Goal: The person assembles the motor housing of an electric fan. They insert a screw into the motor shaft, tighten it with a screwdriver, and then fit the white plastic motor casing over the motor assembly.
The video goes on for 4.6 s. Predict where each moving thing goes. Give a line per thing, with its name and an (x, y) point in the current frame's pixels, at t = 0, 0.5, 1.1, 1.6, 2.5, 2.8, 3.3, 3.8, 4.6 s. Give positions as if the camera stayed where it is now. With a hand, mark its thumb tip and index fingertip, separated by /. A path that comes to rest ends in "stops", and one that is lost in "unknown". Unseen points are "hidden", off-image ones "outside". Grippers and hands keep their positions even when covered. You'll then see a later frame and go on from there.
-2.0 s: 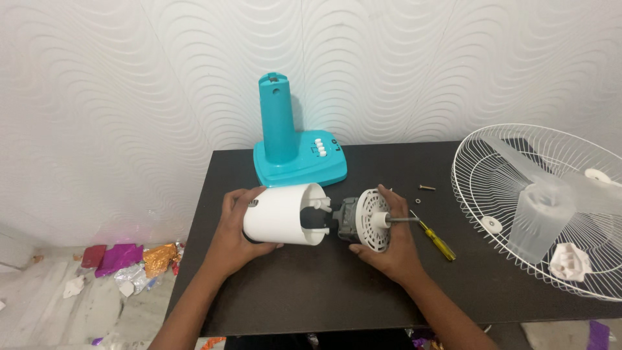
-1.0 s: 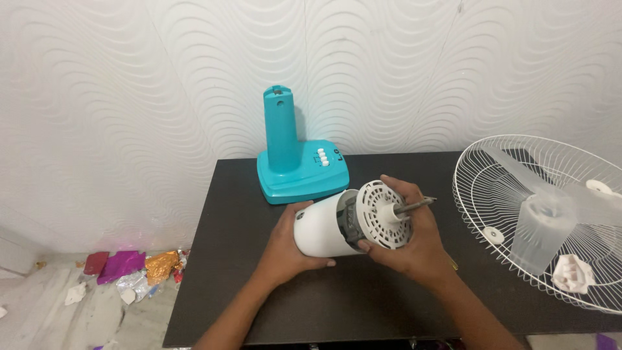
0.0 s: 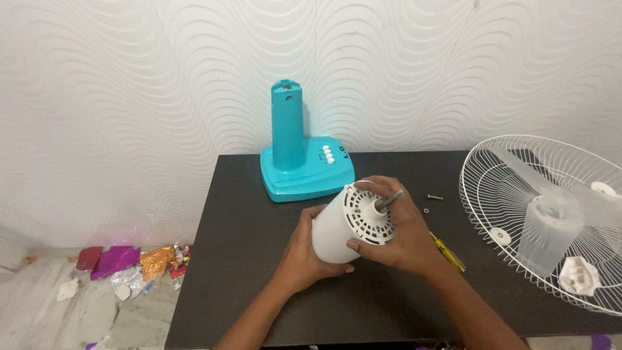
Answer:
white plastic motor casing: (333, 233) (331, 230) (331, 239) (328, 243) (331, 247) (327, 247) (325, 242) (322, 240) (330, 237)
fan motor with white vented cover and shaft: (368, 215) (367, 209) (349, 203) (332, 201) (316, 198) (316, 200) (316, 197) (321, 201) (324, 199)
left hand: (352, 271)/(326, 208) (349, 267)/(325, 209) (354, 260)/(317, 200) (308, 220)/(302, 186) (320, 220)/(297, 186) (323, 224)/(300, 187) (307, 227)/(298, 184) (312, 231)/(303, 188) (322, 227)/(309, 187)
right hand: (352, 245)/(360, 186) (351, 232)/(363, 182) (350, 222)/(358, 184) (361, 263)/(349, 198) (338, 225)/(328, 197) (336, 227)/(325, 202) (334, 248)/(333, 194) (312, 243)/(339, 197) (313, 249)/(358, 190)

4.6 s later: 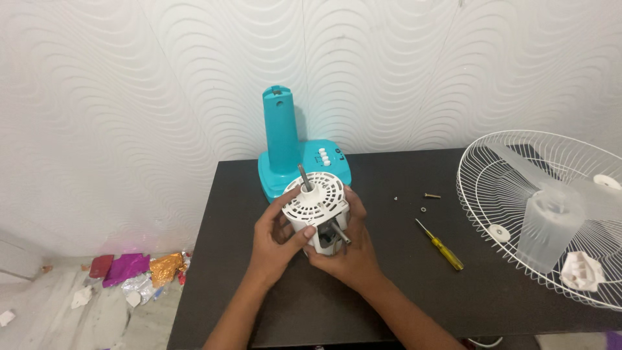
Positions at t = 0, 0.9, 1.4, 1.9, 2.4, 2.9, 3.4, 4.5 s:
white plastic motor casing: (321, 237) (335, 251) (335, 236) (340, 237) (338, 240) (336, 241) (340, 239) (329, 240)
fan motor with white vented cover and shaft: (314, 200) (330, 207) (353, 200) (371, 219) (369, 223) (369, 222) (367, 217) (365, 228)
left hand: (312, 228)/(300, 188) (318, 242)/(310, 175) (334, 272)/(327, 182) (346, 264)/(347, 190) (342, 269)/(349, 191) (328, 267)/(348, 205) (368, 262)/(343, 233) (330, 251)/(322, 206)
right hand: (305, 249)/(346, 190) (338, 261)/(347, 194) (349, 234)/(363, 189) (365, 251)/(356, 196) (359, 267)/(344, 212) (358, 258)/(348, 208) (363, 239)/(360, 196) (347, 265)/(353, 200)

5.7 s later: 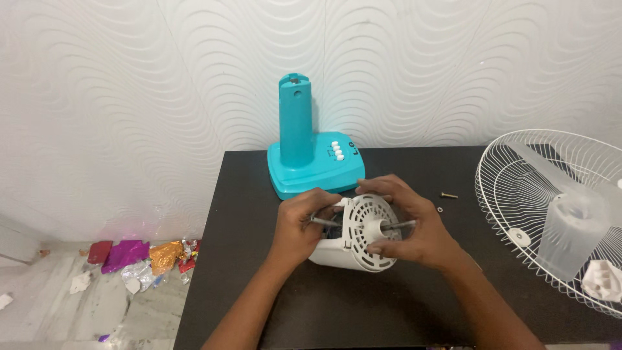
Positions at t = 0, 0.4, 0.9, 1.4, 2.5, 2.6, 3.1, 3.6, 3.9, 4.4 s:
white plastic motor casing: (332, 247) (331, 248) (326, 244) (324, 244) (323, 248) (323, 247) (319, 248) (312, 250) stops
fan motor with white vented cover and shaft: (369, 231) (368, 232) (360, 226) (355, 225) (357, 233) (357, 233) (351, 231) (343, 233) (342, 235) (346, 232)
left hand: (335, 206)/(340, 198) (335, 204)/(340, 197) (327, 203)/(336, 190) (323, 201)/(329, 193) (320, 202)/(325, 202) (319, 202)/(324, 201) (316, 202)/(320, 197) (310, 207)/(316, 205) (302, 209)/(315, 209) (277, 238)/(314, 201)
right hand: (370, 251)/(357, 197) (352, 216)/(347, 197) (341, 207)/(334, 187) (334, 208)/(326, 188) (336, 221)/(333, 200) (337, 221)/(334, 198) (331, 217)/(326, 197) (327, 221)/(328, 203) (326, 224)/(327, 213) (326, 220)/(338, 197)

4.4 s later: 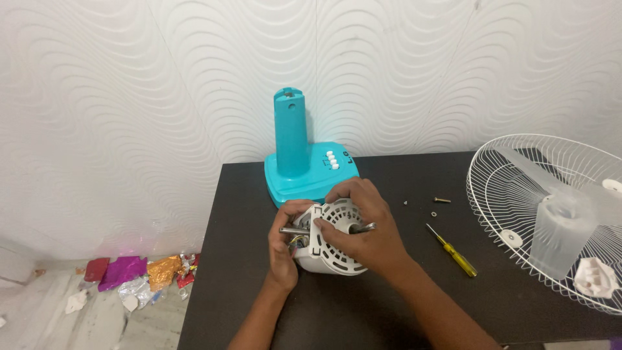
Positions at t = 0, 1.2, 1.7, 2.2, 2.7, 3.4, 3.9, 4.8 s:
white plastic motor casing: (309, 255) (313, 250) (316, 246) (316, 244) (318, 250) (349, 230) (365, 246) (356, 256)
fan motor with white vented cover and shaft: (341, 236) (342, 234) (337, 220) (335, 221) (316, 218) (382, 228) (396, 242) (360, 219)
left hand: (275, 244)/(309, 208) (352, 278)/(306, 202) (348, 269)/(319, 208) (346, 264)/(313, 202) (335, 262)/(308, 214) (372, 233)/(354, 215) (382, 253)/(371, 235) (320, 223)/(328, 216)
right hand: (322, 226)/(332, 204) (327, 205)/(330, 207) (324, 237)/(325, 203) (320, 237)/(321, 201) (303, 242)/(303, 205) (367, 224)/(366, 203) (377, 237)/(383, 217) (356, 264)/(388, 194)

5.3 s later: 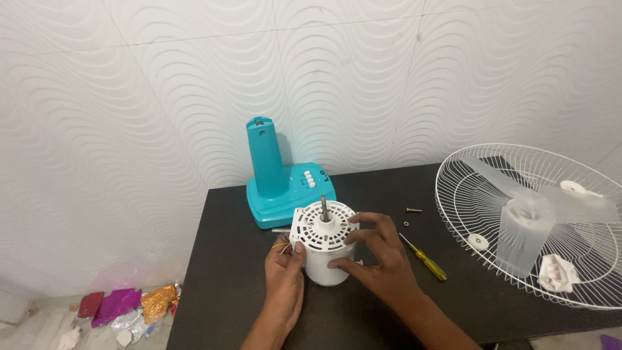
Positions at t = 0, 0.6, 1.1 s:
left hand: (298, 240)/(304, 238) (302, 255)/(306, 246) (261, 249)/(258, 234)
right hand: (332, 267)/(349, 240) (335, 271)/(372, 210) (330, 267)/(348, 216)

